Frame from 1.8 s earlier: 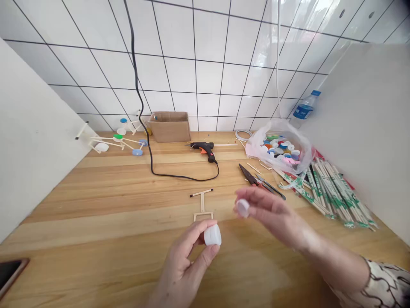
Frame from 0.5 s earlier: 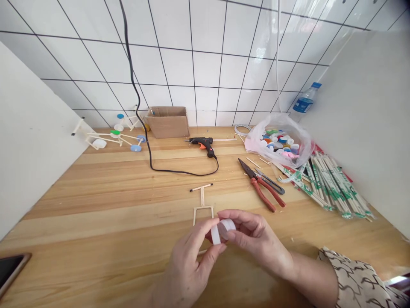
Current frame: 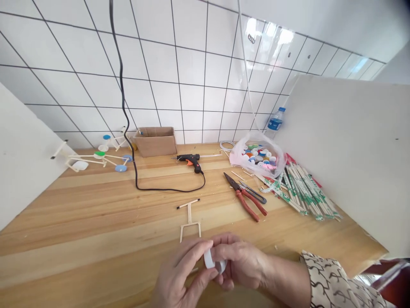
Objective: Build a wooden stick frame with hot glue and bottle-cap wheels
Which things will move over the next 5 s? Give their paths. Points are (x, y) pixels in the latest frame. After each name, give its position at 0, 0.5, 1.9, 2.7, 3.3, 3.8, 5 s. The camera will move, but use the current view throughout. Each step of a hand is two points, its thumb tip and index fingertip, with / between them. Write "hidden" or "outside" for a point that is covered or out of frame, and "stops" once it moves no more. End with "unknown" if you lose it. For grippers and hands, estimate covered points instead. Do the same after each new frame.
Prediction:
white plastic bottle cap: (209, 258) hidden (188, 244) (199, 255) (196, 253) (199, 253) (198, 247)
white plastic bottle cap: (221, 266) hidden (206, 251) (204, 251) (203, 250) stops
left hand: (210, 268)/(211, 243) (203, 254)/(207, 240) (189, 248)/(195, 238) (200, 259)/(206, 245) (202, 257)/(204, 245) (204, 258)/(206, 244) (200, 257)/(201, 238)
right hand: (208, 258)/(205, 264) (257, 149)/(251, 150) (209, 249)/(193, 236) (207, 252)/(192, 236) (206, 245)/(194, 231) (206, 249)/(192, 232) (204, 256)/(200, 241)

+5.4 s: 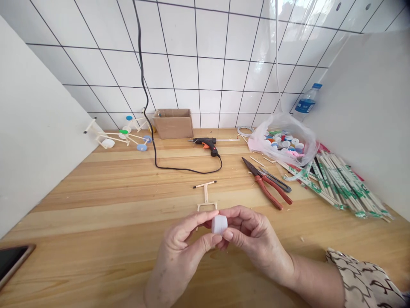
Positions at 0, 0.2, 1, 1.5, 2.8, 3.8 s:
white plastic bottle cap: (217, 224) (217, 225) (216, 227) (214, 234) (196, 217) (203, 222)
white plastic bottle cap: (224, 224) (224, 225) (223, 226) (221, 231) (201, 217) (210, 222)
left hand: (218, 232)/(221, 216) (219, 234)/(222, 218) (216, 235)/(222, 217) (219, 243)/(227, 222) (199, 219)/(206, 207) (212, 225)/(217, 214)
right hand: (225, 233)/(218, 219) (226, 234)/(217, 220) (223, 236)/(219, 219) (222, 243)/(216, 210) (233, 229)/(222, 228) (233, 234)/(220, 231)

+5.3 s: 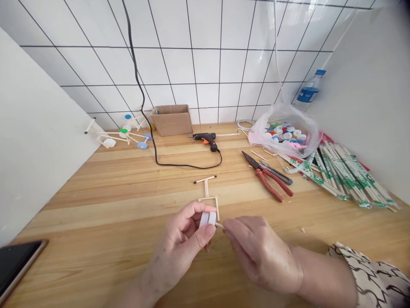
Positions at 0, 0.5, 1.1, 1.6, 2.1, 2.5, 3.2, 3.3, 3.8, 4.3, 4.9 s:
white plastic bottle cap: (204, 221) (196, 213) (207, 225) (205, 222) (197, 216) (202, 222) (202, 237) (204, 237) (205, 240) (211, 240) (210, 240)
white plastic bottle cap: (212, 220) (205, 211) (218, 220) (220, 219) (210, 217) (215, 226) (216, 238) (217, 238) (218, 241) (224, 237) (224, 237)
short wooden stick: (221, 226) (226, 209) (223, 212) (224, 212) (224, 217) (220, 227) (223, 238) hidden hidden hidden hidden
left hand: (214, 224)/(216, 217) (212, 217)/(208, 208) (222, 228)/(223, 217) (222, 230)/(222, 212) (211, 223)/(216, 208) (216, 233)/(218, 217) (220, 248)/(223, 238) (222, 249)/(223, 240) (221, 254)/(222, 246) (236, 262)/(228, 231) (233, 256)/(229, 236)
right hand: (231, 236)/(225, 247) (226, 215)/(229, 231) (222, 215)/(221, 230) (226, 215)/(222, 229) (227, 219)/(222, 232) (230, 234)/(222, 238) (225, 240)/(224, 260) (231, 244)/(225, 259) (224, 245)/(229, 266) (227, 244)/(217, 253) (224, 247)/(211, 258)

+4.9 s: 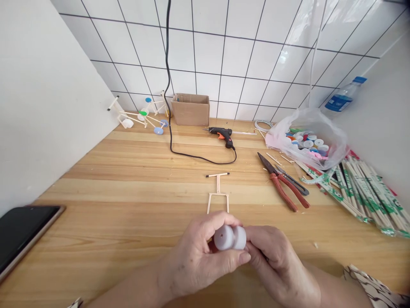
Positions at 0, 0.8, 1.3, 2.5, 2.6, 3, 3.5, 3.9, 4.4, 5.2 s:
white plastic bottle cap: (224, 238) (207, 230) (210, 238) (215, 249) (215, 247) (214, 249) (206, 229) (207, 227) (216, 230) (232, 235)
white plastic bottle cap: (239, 238) (240, 230) (242, 237) (237, 246) (237, 243) (237, 245) (239, 228) (238, 230) (237, 221) (230, 213)
short wooden stick: hidden (233, 228) (232, 234) (229, 243) (228, 242) (229, 242) (232, 224) (232, 226) (246, 225) (238, 213)
left hand: (249, 260)/(244, 238) (240, 235)/(239, 227) (244, 246)/(241, 240) (241, 258)/(243, 243) (244, 257)/(243, 244) (244, 258)/(246, 244) (238, 235)/(238, 227) (233, 225)/(230, 235) (236, 220)/(238, 216) (225, 213)/(230, 215)
right hand: (241, 249)/(226, 257) (245, 234)/(236, 241) (247, 241)/(232, 246) (243, 252)/(243, 275) (249, 253)/(243, 272) (241, 251)/(248, 275) (241, 234)/(238, 246) (242, 236)/(234, 239) (221, 253)/(224, 241) (228, 254)/(223, 237)

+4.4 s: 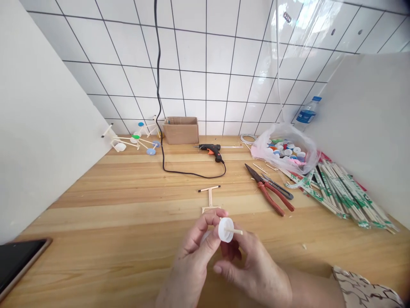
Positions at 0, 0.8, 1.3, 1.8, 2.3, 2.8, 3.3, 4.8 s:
white plastic bottle cap: (208, 241) (222, 243) (235, 233) (234, 232) (236, 238) (239, 240) (238, 241) (232, 231)
white plastic bottle cap: (225, 229) (220, 223) (222, 231) (221, 235) (222, 237) (224, 240) (225, 243) (222, 237)
short wooden stick: (233, 231) (227, 222) (230, 231) (228, 234) (230, 235) (232, 238) (233, 241) (228, 232)
left hand: (224, 227)/(227, 225) (215, 223)/(220, 225) (213, 231)/(217, 242) (210, 237)/(216, 249) (210, 241)/(217, 251) (211, 244)/(219, 257) (212, 249)/(220, 266) (212, 247)/(221, 258)
right hand: (215, 266)/(217, 253) (218, 261)/(215, 247) (228, 246)/(227, 239) (229, 248)/(223, 234) (229, 254)/(226, 233) (232, 254)/(232, 237) (231, 256)/(231, 241) (237, 236)/(219, 226)

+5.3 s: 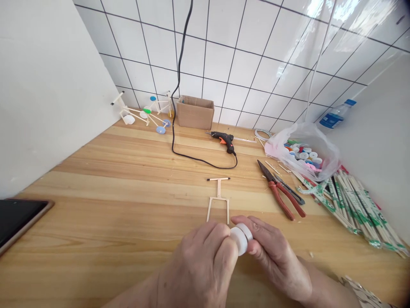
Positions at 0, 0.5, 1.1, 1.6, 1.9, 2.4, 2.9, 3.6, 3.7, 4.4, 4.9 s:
white plastic bottle cap: (245, 234) (245, 234) (250, 228) (253, 228) (251, 228) (247, 235) (245, 227) (244, 230) (244, 229) (242, 225) (242, 223)
white plastic bottle cap: (238, 240) (238, 237) (239, 231) (239, 228) (240, 228) (238, 235) (238, 226) (236, 230) (236, 229) (234, 225) (234, 222)
short wooden stick: hidden hidden (250, 226) (244, 228) (245, 227) (242, 235) (241, 227) (238, 231) (238, 230) (237, 227) (236, 225)
left hand: (228, 251)/(237, 267) (223, 243)/(236, 259) (223, 241)/(240, 245) (226, 230)/(240, 226) (236, 238)/(248, 215) (238, 244)/(246, 230) (241, 234)/(244, 222) (237, 237)/(242, 225) (237, 237)/(242, 226) (240, 233)/(240, 226) (235, 229)/(239, 217)
right hand: (250, 247)/(231, 225) (249, 241)/(240, 251) (253, 237)/(244, 249) (253, 241)/(242, 223) (255, 240)/(240, 224) (247, 249)/(238, 232) (246, 239)/(238, 227) (244, 241)/(235, 226) (244, 241)/(236, 227) (242, 234)/(234, 226) (242, 232)/(234, 219)

